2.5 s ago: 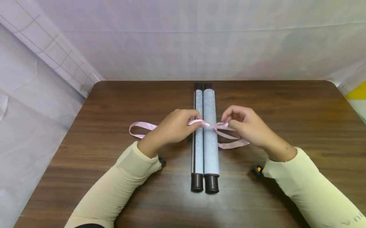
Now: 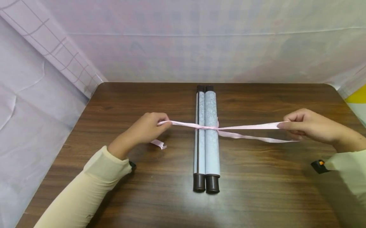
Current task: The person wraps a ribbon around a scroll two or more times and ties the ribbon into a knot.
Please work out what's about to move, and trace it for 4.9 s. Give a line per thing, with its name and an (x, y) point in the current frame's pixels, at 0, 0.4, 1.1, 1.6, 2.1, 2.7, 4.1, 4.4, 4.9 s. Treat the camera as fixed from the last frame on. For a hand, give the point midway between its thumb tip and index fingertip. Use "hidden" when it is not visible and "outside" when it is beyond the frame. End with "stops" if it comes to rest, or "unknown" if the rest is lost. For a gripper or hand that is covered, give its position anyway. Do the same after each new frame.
left hand: (170, 125) (170, 126) (166, 128) (166, 128) (167, 126) (187, 123) (185, 128) (184, 128) (188, 126)
right hand: (286, 127) (285, 123) (284, 127) (280, 129) (275, 127) (237, 127) (231, 129) (238, 131) (242, 137)

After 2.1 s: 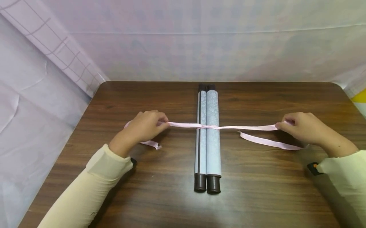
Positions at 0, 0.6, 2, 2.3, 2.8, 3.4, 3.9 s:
left hand: (168, 125) (188, 123) (186, 127) (185, 127) (189, 125) (194, 124) unknown
right hand: (278, 127) (239, 127) (233, 129) (240, 131) (245, 137) (244, 129) unknown

